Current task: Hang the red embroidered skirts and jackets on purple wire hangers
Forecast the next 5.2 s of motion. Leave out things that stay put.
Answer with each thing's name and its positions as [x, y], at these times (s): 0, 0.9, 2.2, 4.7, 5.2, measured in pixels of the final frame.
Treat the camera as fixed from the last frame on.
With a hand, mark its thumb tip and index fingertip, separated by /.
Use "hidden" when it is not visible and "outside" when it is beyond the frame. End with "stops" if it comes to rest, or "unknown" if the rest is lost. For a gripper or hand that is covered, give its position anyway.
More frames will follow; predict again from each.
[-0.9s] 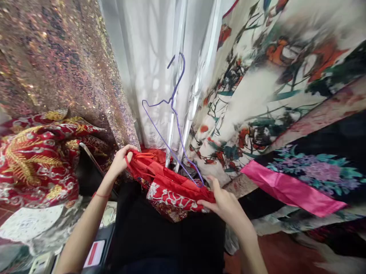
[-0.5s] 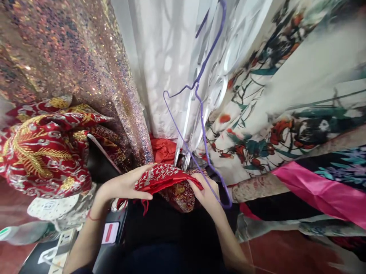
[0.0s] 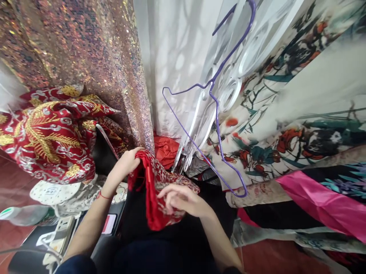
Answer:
red embroidered skirt: [157, 186] [105, 149] [57, 158] [56, 163] [49, 157]
left hand: [138, 158]/[145, 148] [1, 91]/outside unknown
right hand: [169, 193]/[163, 192] [152, 146]/[156, 136] [49, 128]/[73, 113] [15, 139]/[46, 122] [56, 125]/[84, 121]

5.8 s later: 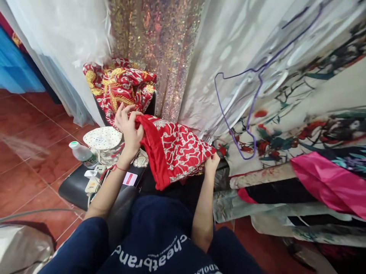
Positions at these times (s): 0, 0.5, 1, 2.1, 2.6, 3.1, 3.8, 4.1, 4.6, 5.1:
red embroidered skirt: [174, 151] [181, 160] [181, 158] [229, 183] [225, 158] [236, 154] [235, 152] [230, 148] [234, 142] [222, 154]
purple wire hanger: [256, 78] [256, 78] [256, 78] [256, 78] [256, 78] [264, 66] [272, 64] [274, 62] [276, 62] [283, 66]
left hand: [143, 121]/[141, 117] [172, 146]/[167, 146] [181, 148]/[174, 148] [180, 127]/[178, 129] [214, 110]/[212, 110] [216, 99]/[209, 105] [212, 105]/[202, 110] [210, 106]/[201, 110] [212, 110]/[202, 114] [226, 117]/[216, 122]
right hand: [207, 152]/[205, 152] [201, 156]/[206, 150] [173, 167]/[191, 141] [282, 197]/[275, 194] [281, 167]/[262, 158] [308, 168]/[293, 162] [290, 159]/[282, 167] [293, 151]/[283, 161] [309, 129]/[302, 145] [364, 108]/[324, 131]

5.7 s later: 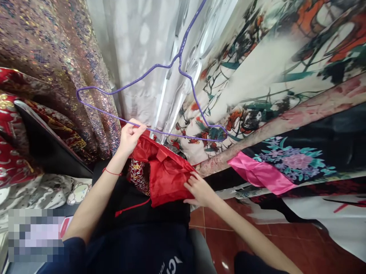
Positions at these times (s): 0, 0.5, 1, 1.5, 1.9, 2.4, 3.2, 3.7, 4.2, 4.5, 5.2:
red embroidered skirt: [160, 171] [161, 169] [175, 173] [161, 164] [152, 159] [154, 151] [155, 151] [151, 143] [159, 147] [154, 143] [146, 144]
purple wire hanger: [177, 65] [167, 58] [179, 64] [173, 62] [175, 65] [177, 65] [182, 65] [186, 67] [184, 64] [183, 61] [183, 61]
left hand: [146, 126]/[141, 129] [124, 121]/[119, 123] [144, 133]/[137, 137] [134, 126]/[131, 129] [117, 146]/[113, 149] [86, 87]/[86, 101] [99, 87]/[92, 104] [29, 76]/[53, 105] [117, 107]/[114, 122] [22, 40]/[48, 67] [49, 50]/[61, 75]
right hand: [183, 197]/[186, 186] [223, 155]/[213, 157] [226, 143]/[218, 140] [191, 126]/[190, 117] [186, 121]/[185, 116] [192, 123]/[192, 113] [199, 125]/[200, 119] [209, 118]/[208, 112] [211, 120]/[206, 113] [236, 104]/[226, 99] [177, 141]/[174, 147]

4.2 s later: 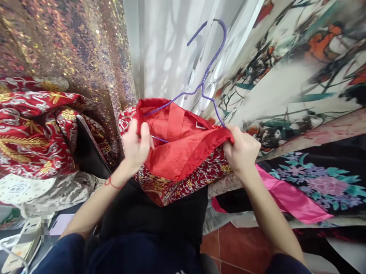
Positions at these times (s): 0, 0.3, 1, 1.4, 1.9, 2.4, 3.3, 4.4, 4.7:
red embroidered skirt: [174, 156] [171, 152] [164, 152] [168, 150] [171, 150] [172, 149] [169, 147] [166, 153] [167, 151]
left hand: [145, 121]/[141, 132] [97, 80]/[106, 94] [108, 83]/[110, 98] [110, 87]/[114, 100] [111, 84]/[116, 97] [114, 85]/[120, 96] [113, 84]/[110, 104] [131, 112]/[134, 110] [136, 106]/[137, 109]
right hand: [226, 135]/[221, 128] [252, 121]/[242, 116] [191, 152]/[188, 158] [248, 153]/[247, 153] [254, 142]/[252, 142] [263, 139]/[256, 137] [222, 117]/[217, 110] [173, 112]/[168, 112] [157, 114]/[149, 109]

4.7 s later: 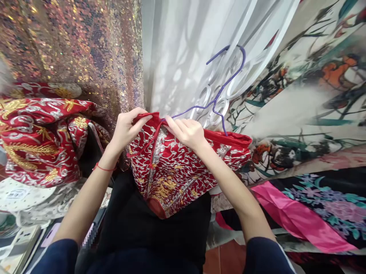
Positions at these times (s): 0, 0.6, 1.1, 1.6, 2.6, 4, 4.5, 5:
red embroidered skirt: [177, 164] [176, 165] [175, 166] [180, 163] [189, 160] [185, 158] [179, 154] [181, 156]
left hand: [150, 117]/[150, 120] [149, 112]/[146, 122] [152, 113]/[153, 121] [153, 114]/[146, 124] [146, 117]/[145, 113] [151, 174]/[150, 177] [150, 162]/[147, 163] [153, 104]/[149, 110]
right hand: [169, 125]/[160, 120] [165, 127]/[153, 127] [160, 124]/[157, 126] unknown

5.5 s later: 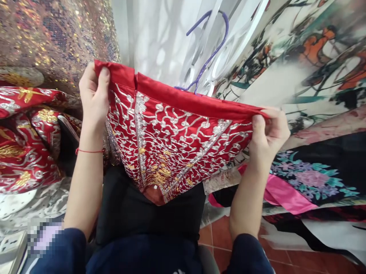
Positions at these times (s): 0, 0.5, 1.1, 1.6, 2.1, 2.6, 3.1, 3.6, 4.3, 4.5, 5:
red embroidered skirt: [172, 133] [167, 145] [171, 148] [174, 148] [177, 147] [179, 145] [180, 144] [178, 143] stops
left hand: [110, 76]/[112, 80] [128, 82]/[120, 103] [133, 118]/[134, 117] [133, 166]/[135, 166] [141, 169]/[142, 171] [148, 170]/[147, 167] [140, 168]/[139, 165] [144, 170]/[145, 170] [132, 170]/[135, 169] [138, 172]/[142, 168] [132, 170]/[130, 164]
right hand: [251, 118]/[247, 120] [218, 129]/[225, 121] [211, 140]/[210, 130] [142, 168]/[142, 158] [150, 166]/[146, 169] [150, 168]/[146, 169] [148, 169]/[148, 169] [149, 167]/[146, 160] [146, 168]/[144, 172] [146, 168]/[142, 170] [136, 175]/[133, 181]

